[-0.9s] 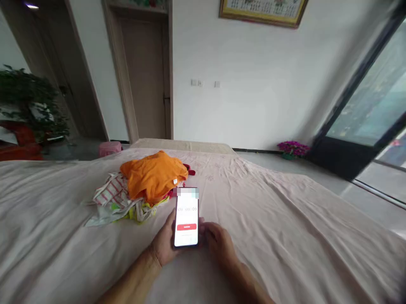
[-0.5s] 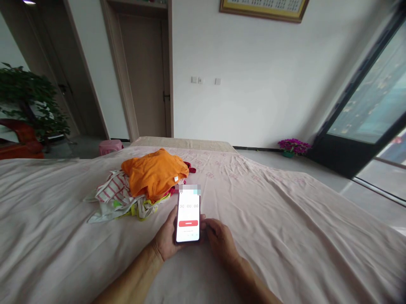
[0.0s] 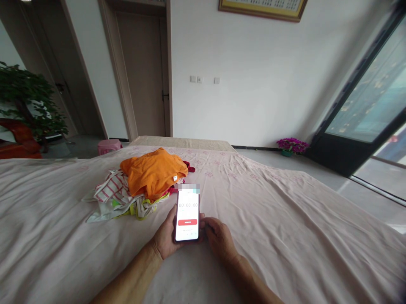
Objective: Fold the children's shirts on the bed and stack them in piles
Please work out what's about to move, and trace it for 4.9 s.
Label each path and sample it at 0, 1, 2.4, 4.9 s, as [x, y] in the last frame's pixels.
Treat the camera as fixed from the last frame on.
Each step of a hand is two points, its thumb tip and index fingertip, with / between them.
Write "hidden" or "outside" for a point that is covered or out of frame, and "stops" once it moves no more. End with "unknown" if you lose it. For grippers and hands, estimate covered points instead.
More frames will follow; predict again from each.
left hand: [180, 206]/[197, 208] [180, 206]/[197, 208] [171, 204]/[188, 202] [152, 190]/[144, 165]

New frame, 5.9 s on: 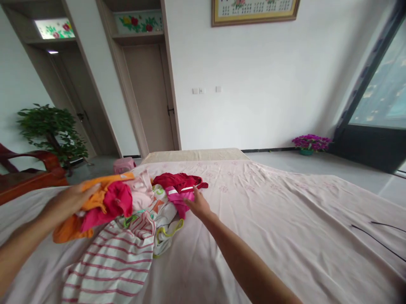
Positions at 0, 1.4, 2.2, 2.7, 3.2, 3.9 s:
dark red "Seriously" T-shirt: [180, 182] [180, 182] [225, 195] [232, 224] [245, 210] [273, 206]
bunch of orange, striped and white shirts: [111, 215] [96, 194] stops
magenta shirt with green print: [181, 202] [164, 238] [164, 238] [147, 227] [107, 226] [107, 226]
bright red-orange shirt: hidden [162, 193] [168, 195] [163, 190] [145, 197] [145, 197]
right hand: [185, 200]/[192, 187] [218, 196]/[216, 196] [260, 178]/[261, 174] [264, 208]/[266, 219] [260, 179]/[255, 181] [275, 170]/[267, 166]

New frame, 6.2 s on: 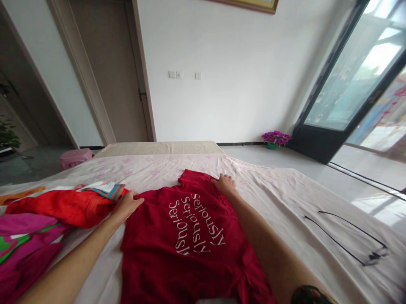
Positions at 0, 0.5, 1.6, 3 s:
dark red "Seriously" T-shirt: [190, 236] [191, 230] [191, 233] [187, 226]
left hand: [144, 199]/[141, 198] [145, 192]/[137, 183] [165, 209]/[165, 201] [147, 187]/[146, 182]
right hand: [213, 180]/[219, 178] [223, 176]/[226, 174] [212, 216]/[212, 199] [207, 174]/[207, 170]

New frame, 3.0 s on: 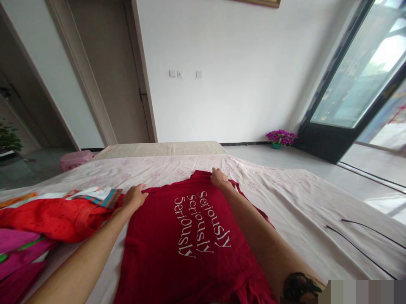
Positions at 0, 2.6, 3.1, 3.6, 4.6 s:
left hand: [146, 192]/[145, 186] [144, 188]/[141, 179] [161, 280]/[164, 245] [173, 275]/[172, 242] [165, 286]/[164, 251]
right hand: [212, 176]/[212, 173] [232, 180]/[235, 172] [242, 230]/[239, 213] [210, 264]/[209, 232] [260, 253]/[257, 220]

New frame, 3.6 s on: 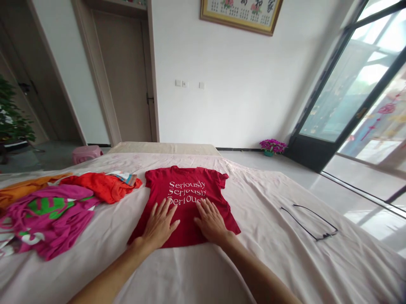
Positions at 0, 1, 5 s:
left hand: [176, 221]/[175, 206] [171, 227]/[170, 211] [167, 177]/[164, 169]
right hand: [199, 217]/[200, 202] [230, 214]/[232, 196] [169, 172]/[170, 171]

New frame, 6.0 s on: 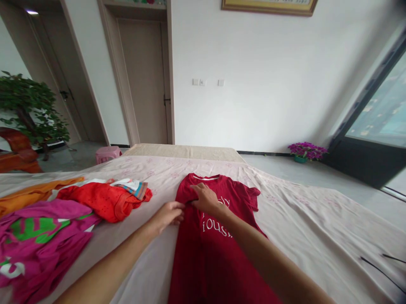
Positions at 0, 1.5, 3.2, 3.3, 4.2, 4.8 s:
dark red "Seriously" T-shirt: [213, 236] [216, 236] [212, 234] [211, 233] [207, 235] [205, 232]
left hand: [186, 211]/[187, 208] [196, 185]/[197, 175] [235, 259]/[235, 225] [230, 260]/[232, 226] [214, 216]/[213, 202] [205, 188]/[209, 184]
right hand: [194, 202]/[189, 187] [198, 204]/[198, 206] [244, 185]/[245, 187] [236, 176]/[236, 179] [222, 188]/[221, 186] [224, 180]/[222, 180]

